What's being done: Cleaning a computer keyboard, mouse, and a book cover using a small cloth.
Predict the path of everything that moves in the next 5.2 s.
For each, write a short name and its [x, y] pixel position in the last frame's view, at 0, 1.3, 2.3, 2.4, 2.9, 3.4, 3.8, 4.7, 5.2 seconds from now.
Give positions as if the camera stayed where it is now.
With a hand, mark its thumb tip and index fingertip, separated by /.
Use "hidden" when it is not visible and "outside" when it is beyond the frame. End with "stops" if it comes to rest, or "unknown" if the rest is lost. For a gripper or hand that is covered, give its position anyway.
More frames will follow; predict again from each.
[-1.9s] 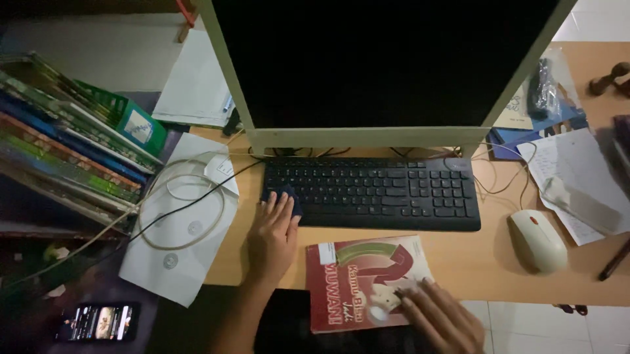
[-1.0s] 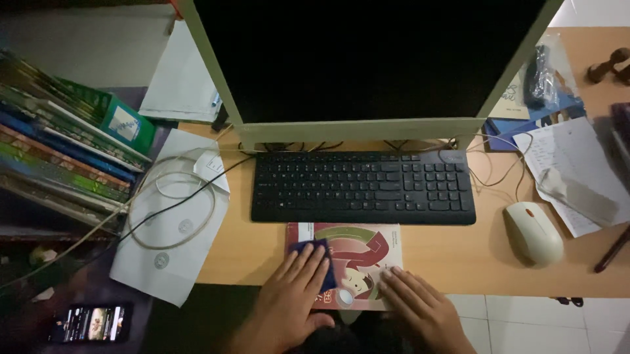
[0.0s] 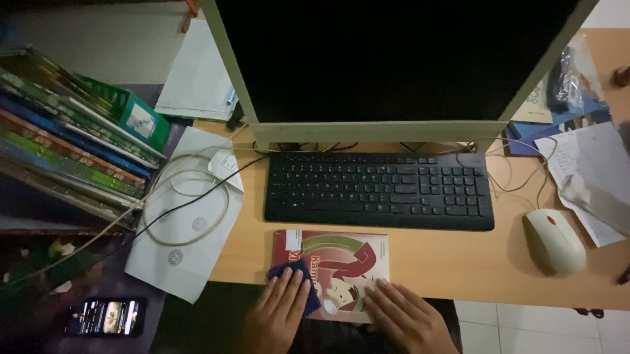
small dark blue cloth: [294, 288] [295, 270] [330, 255] [341, 247] [304, 198] [282, 182] [292, 182] [289, 168] [296, 186]
red illustrated book: [331, 275] [330, 259] stops
left hand: [301, 310]/[304, 279] [297, 290]/[304, 263] [358, 298]/[340, 245] [369, 290]/[349, 236] [338, 227]/[312, 184] [304, 197]/[282, 164] [313, 206]/[305, 171] [316, 190]/[299, 153] [320, 209]/[306, 170]
right hand: [373, 320]/[367, 293] [422, 224]/[422, 197] [398, 277]/[398, 255] [404, 275]/[403, 251] [401, 273]/[402, 250] [409, 263]/[411, 239] [429, 240]/[430, 218] [432, 222]/[459, 198] [430, 220]/[463, 193]

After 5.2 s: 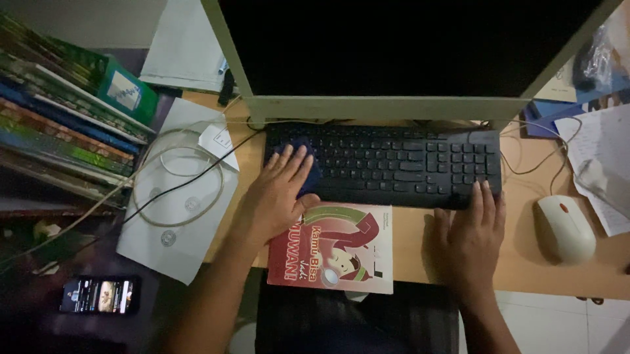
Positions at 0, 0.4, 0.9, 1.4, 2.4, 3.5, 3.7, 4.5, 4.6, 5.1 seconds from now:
small dark blue cloth: [296, 169] [323, 160] [306, 173] [329, 172] [313, 179] [347, 160] [361, 156] [350, 212] [349, 215] [365, 201]
left hand: [321, 196]/[308, 153] [343, 196]/[335, 151] [328, 206]/[317, 165] [355, 209]/[345, 167] [340, 217]/[328, 173] [377, 202]/[359, 152] [387, 202]/[378, 151] [372, 269]/[365, 213] [373, 274]/[366, 216] [390, 249]/[378, 196]

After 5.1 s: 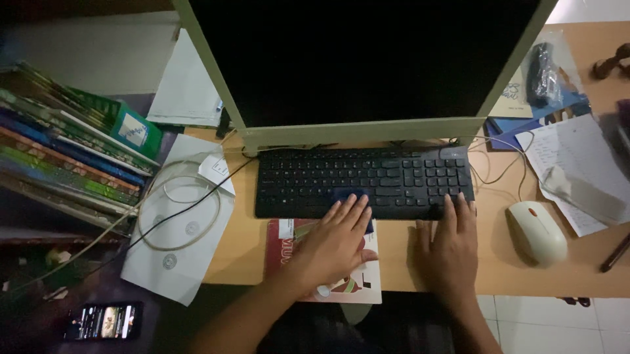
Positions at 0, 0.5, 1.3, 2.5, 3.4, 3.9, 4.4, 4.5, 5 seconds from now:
small dark blue cloth: [352, 211] [352, 211] [376, 211] [388, 206] [412, 204] [403, 197] [413, 196] stops
left hand: [378, 255]/[364, 207] [303, 220]/[293, 184] [292, 217]/[283, 188] [286, 213]/[288, 189] stops
right hand: [420, 222]/[451, 198] [415, 225]/[431, 202] [363, 231]/[371, 210] [366, 225]/[380, 199] [380, 221]/[404, 194] [378, 217]/[392, 189] [387, 214]/[400, 189] [384, 215]/[401, 186] [388, 262]/[399, 241]

